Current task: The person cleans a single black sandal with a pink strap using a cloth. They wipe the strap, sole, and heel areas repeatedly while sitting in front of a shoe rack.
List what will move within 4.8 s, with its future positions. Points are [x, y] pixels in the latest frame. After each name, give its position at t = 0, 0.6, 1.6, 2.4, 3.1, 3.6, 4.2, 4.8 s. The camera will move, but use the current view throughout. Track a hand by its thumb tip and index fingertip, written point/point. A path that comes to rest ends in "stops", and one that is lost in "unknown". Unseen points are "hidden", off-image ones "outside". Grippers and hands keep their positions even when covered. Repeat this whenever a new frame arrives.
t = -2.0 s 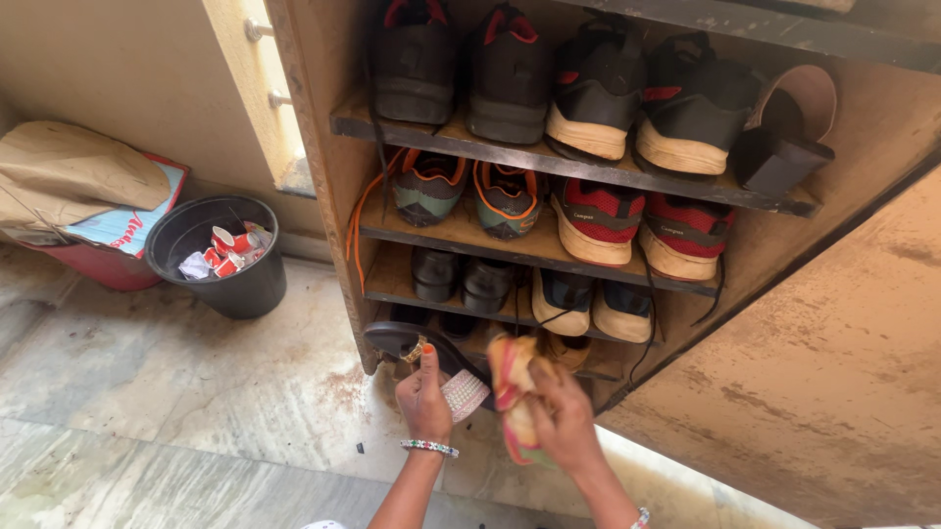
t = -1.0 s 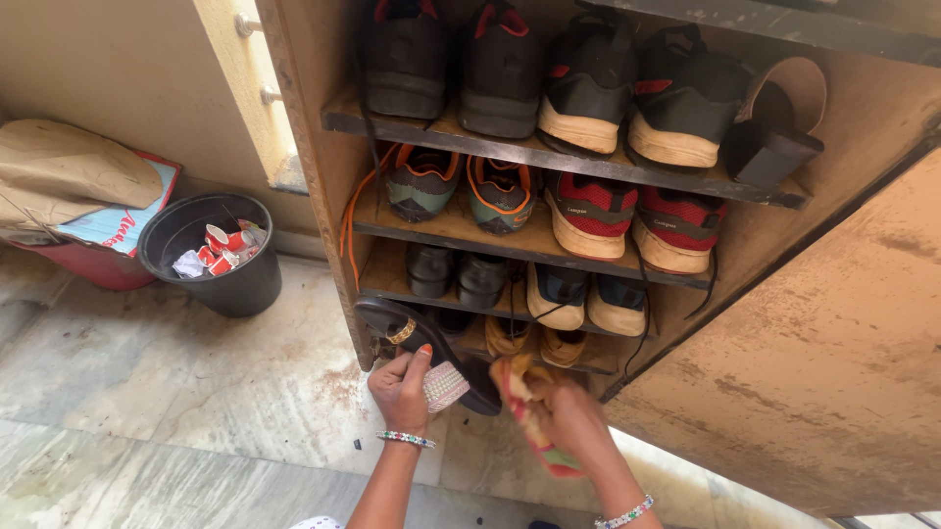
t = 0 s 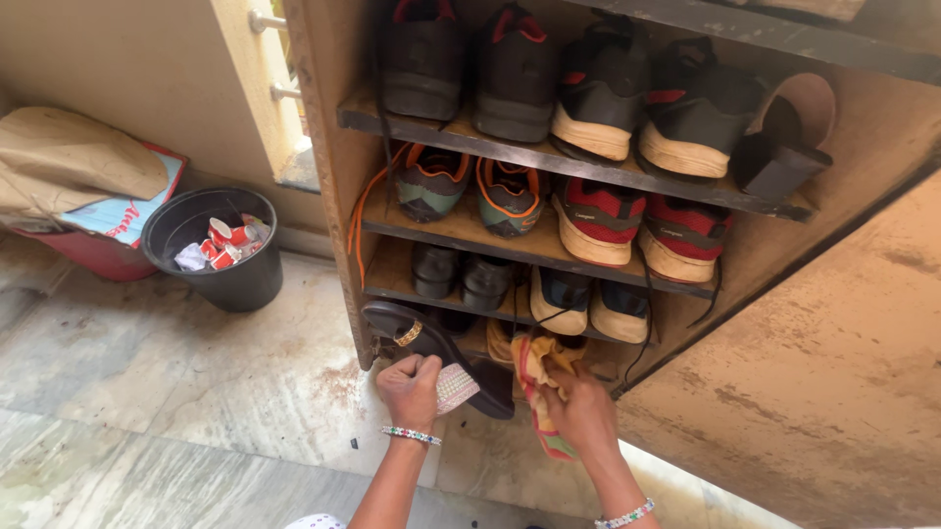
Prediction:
black sandal with pink strap: [444, 359] [458, 368] [485, 392] [499, 407] [483, 407] [458, 385] [478, 387] [478, 388]
yellow, pink and green cloth: [543, 388] [533, 382] [522, 393] [532, 394] [516, 397] [496, 393] [515, 390] [527, 382]
left hand: [434, 358]/[424, 386] [451, 367]/[437, 393] [484, 388]/[461, 410] [506, 414]/[482, 429] [467, 364]/[474, 367] [463, 374]/[462, 358] [511, 396]/[491, 369] [510, 408]/[484, 375]
right hand: [541, 389]/[547, 367] [535, 389]/[537, 363] [529, 391]/[538, 358] [514, 403]/[526, 370] [502, 400]/[514, 385] [505, 405]/[509, 358] [528, 397]/[514, 361] [535, 383]/[547, 344]

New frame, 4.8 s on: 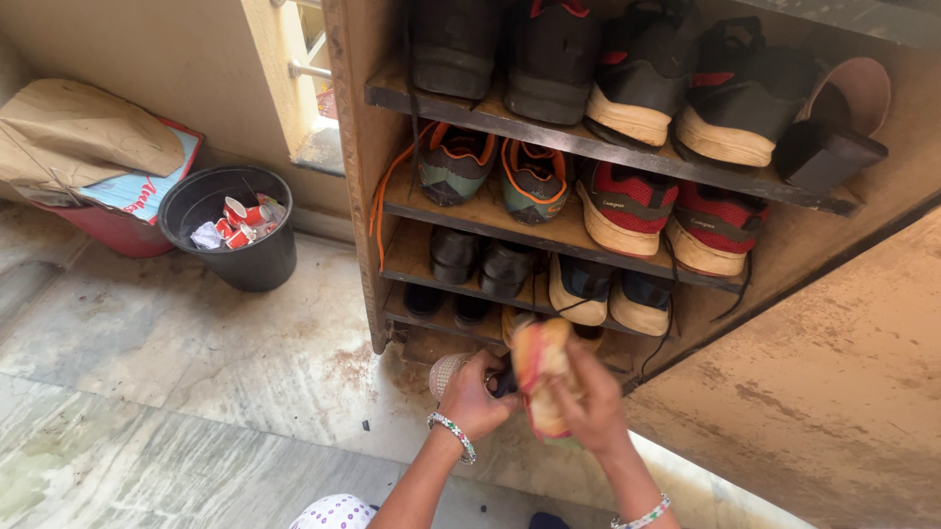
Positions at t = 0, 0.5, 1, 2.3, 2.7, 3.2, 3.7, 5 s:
black sandal with pink strap: [493, 379] [470, 371] [486, 336] [514, 361] [502, 391] [458, 376] [451, 367] [467, 364]
yellow, pink and green cloth: [543, 375] [542, 389] [550, 376] [558, 393] [547, 385] [539, 363] [518, 368] [578, 357]
left hand: [524, 400]/[498, 367] [511, 395]/[506, 371] [491, 386]/[504, 366] [518, 429]/[536, 416] [492, 375]/[460, 338] [478, 366]/[478, 376] [472, 367]/[477, 374] [463, 349]/[471, 352]
right hand: [551, 376]/[564, 337] [540, 378]/[546, 351] [557, 373]/[561, 344] [540, 382]/[548, 355] [534, 400]/[539, 370] [530, 380]/[553, 348] [521, 387]/[527, 359] [578, 366]/[591, 338]

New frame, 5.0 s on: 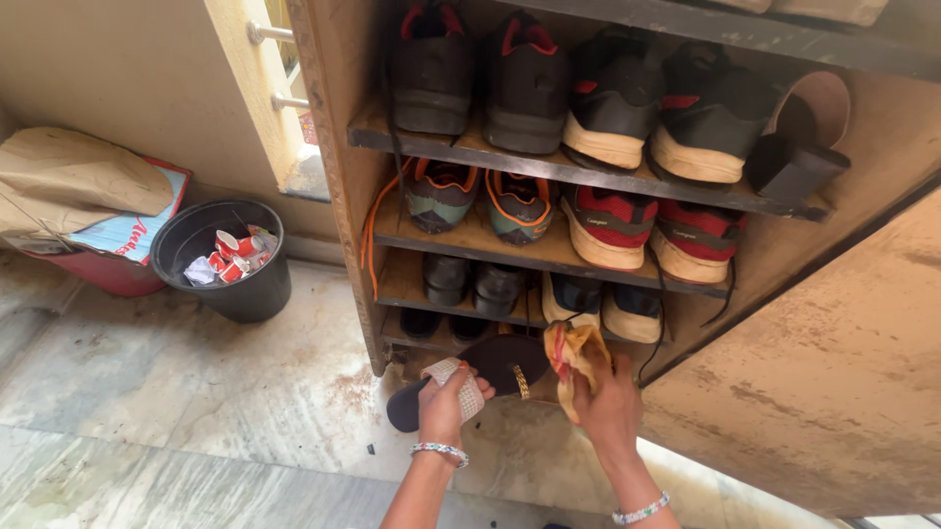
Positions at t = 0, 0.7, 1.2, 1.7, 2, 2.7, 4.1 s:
black sandal with pink strap: [468, 379] [468, 382] [471, 380] [475, 375] [482, 380] [499, 395] [516, 411]
yellow, pink and green cloth: [576, 364] [538, 391] [525, 371] [542, 375] [584, 366] [555, 378] [556, 426]
left hand: [463, 365]/[470, 367] [479, 370]/[485, 372] [488, 366]/[504, 385] [472, 362]/[495, 380] [490, 367]/[506, 372] [523, 398]/[535, 400] [475, 383]/[461, 379]
right hand: [577, 373]/[587, 345] [543, 393]/[541, 369] [532, 399]/[523, 363] [548, 391]/[544, 366] [584, 369]/[589, 341] [560, 381]/[560, 355] [524, 438]/[527, 390]

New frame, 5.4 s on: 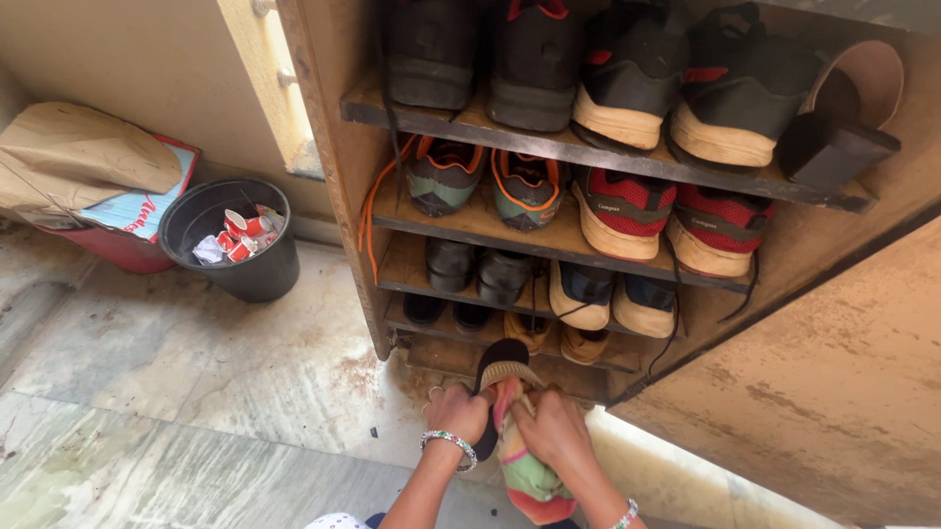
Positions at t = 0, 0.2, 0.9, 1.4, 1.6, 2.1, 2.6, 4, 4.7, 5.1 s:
black sandal with pink strap: [497, 391] [501, 384] [505, 373] [498, 372] [494, 369] [499, 381] stops
yellow, pink and green cloth: [526, 453] [521, 428] [511, 409] [510, 394] [516, 390] [509, 373] [501, 375] [513, 371] [531, 410] [600, 371]
left hand: [490, 390]/[472, 402] [489, 381]/[471, 398] [488, 383]/[473, 390] [482, 382]/[473, 392] [477, 377]/[472, 394] [492, 394]/[476, 401] [492, 394]/[468, 392] [511, 428]/[479, 396] [497, 418]/[475, 402] [495, 418]/[469, 397]
right hand: [515, 402]/[527, 405] [534, 371]/[551, 367] [509, 417]/[510, 372] [490, 420]/[511, 391] [501, 436]/[503, 383] [509, 413]/[513, 377] [517, 418]/[511, 373] [527, 405]/[518, 365] [541, 428]/[529, 405] [632, 372]/[643, 346]

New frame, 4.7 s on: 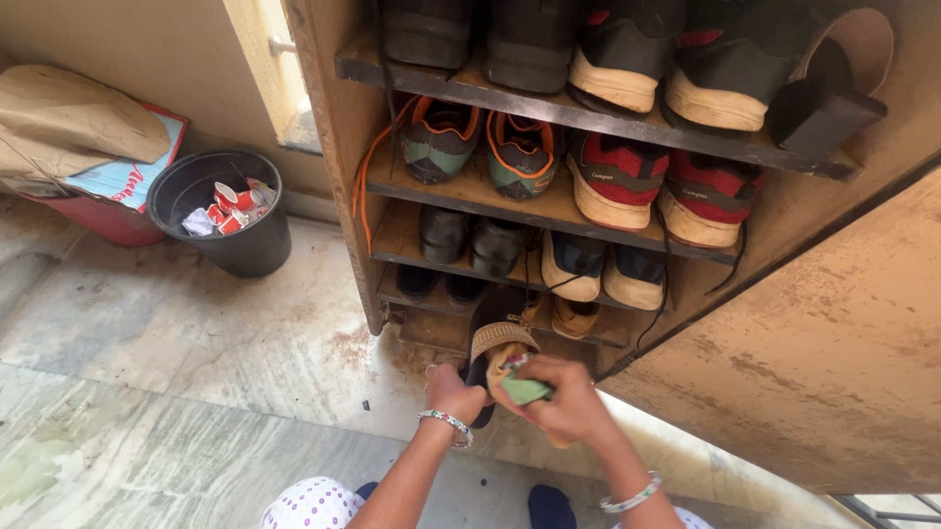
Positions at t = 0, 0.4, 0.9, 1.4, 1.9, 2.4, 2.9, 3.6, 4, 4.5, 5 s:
black sandal with pink strap: [497, 353] [492, 354] [480, 353] [456, 322] [492, 321] [493, 314] [499, 325] [458, 303] [478, 310] [485, 319] [475, 301]
yellow, pink and green cloth: [522, 385] [590, 346] [497, 369] [528, 365] [552, 345] [514, 354] [554, 332] [514, 382] [564, 327] [535, 334] [513, 395]
left hand: [489, 395]/[468, 380] [487, 395]/[461, 375] [481, 397]/[458, 373] [446, 371]/[424, 347] [471, 368]/[453, 344] [478, 361]/[461, 336] [487, 362]/[482, 347] [451, 333]/[452, 324] [469, 340]/[467, 329] [482, 350]/[483, 338] [466, 338]/[454, 328]
right hand: [532, 402]/[520, 380] [621, 347]/[633, 322] [484, 395]/[470, 348] [521, 357]/[517, 312] [542, 332]/[558, 306] [513, 370]/[516, 327] [551, 318]/[568, 288] [505, 375]/[502, 342] [567, 315]/[582, 287] [531, 331]/[541, 297] [518, 392]/[504, 355]

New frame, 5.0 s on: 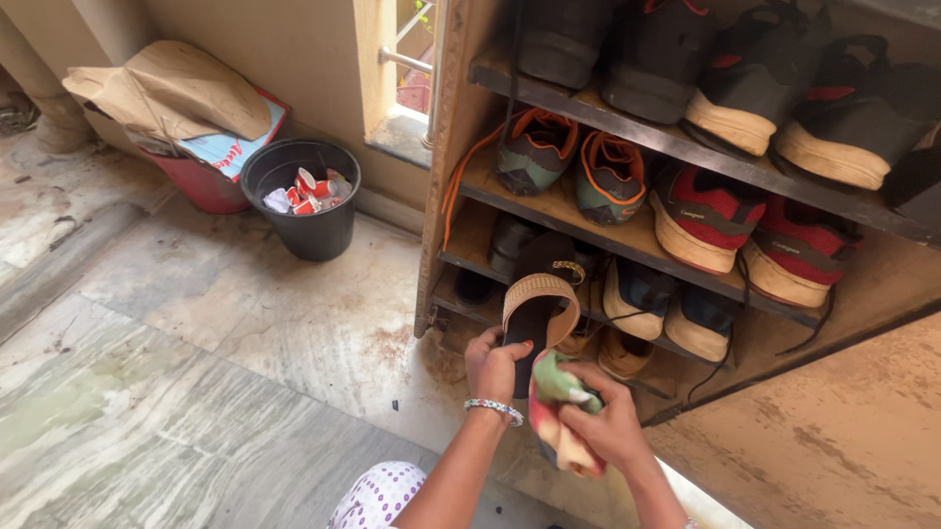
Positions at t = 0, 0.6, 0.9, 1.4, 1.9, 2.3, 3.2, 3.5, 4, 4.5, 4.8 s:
black sandal with pink strap: [540, 312] [560, 311] [560, 311] [563, 315] [576, 315] [573, 315] [576, 321] [581, 321] [575, 315] stops
yellow, pink and green cloth: [563, 411] [563, 387] [560, 384] [596, 371] [586, 367] [590, 354] [623, 364] [609, 370] [600, 372] [577, 351] [569, 337]
left hand: [525, 345]/[512, 333] [521, 319]/[557, 336] [516, 316]/[563, 334] [550, 335]/[554, 336] [579, 388]/[564, 358] [583, 385]/[565, 353] [590, 388]/[574, 354] [590, 396]/[572, 362] [580, 386]/[569, 356] [562, 379]/[551, 341] [571, 384]/[554, 351]
right hand: [568, 410]/[560, 370] [554, 411]/[559, 366] [553, 404]/[551, 359] [591, 362]/[626, 331] [577, 378]/[600, 351] [583, 362]/[603, 338] [616, 369]/[648, 354] [600, 364]/[623, 352] [601, 387]/[620, 352] [563, 383]/[563, 342] [558, 361]/[559, 327]

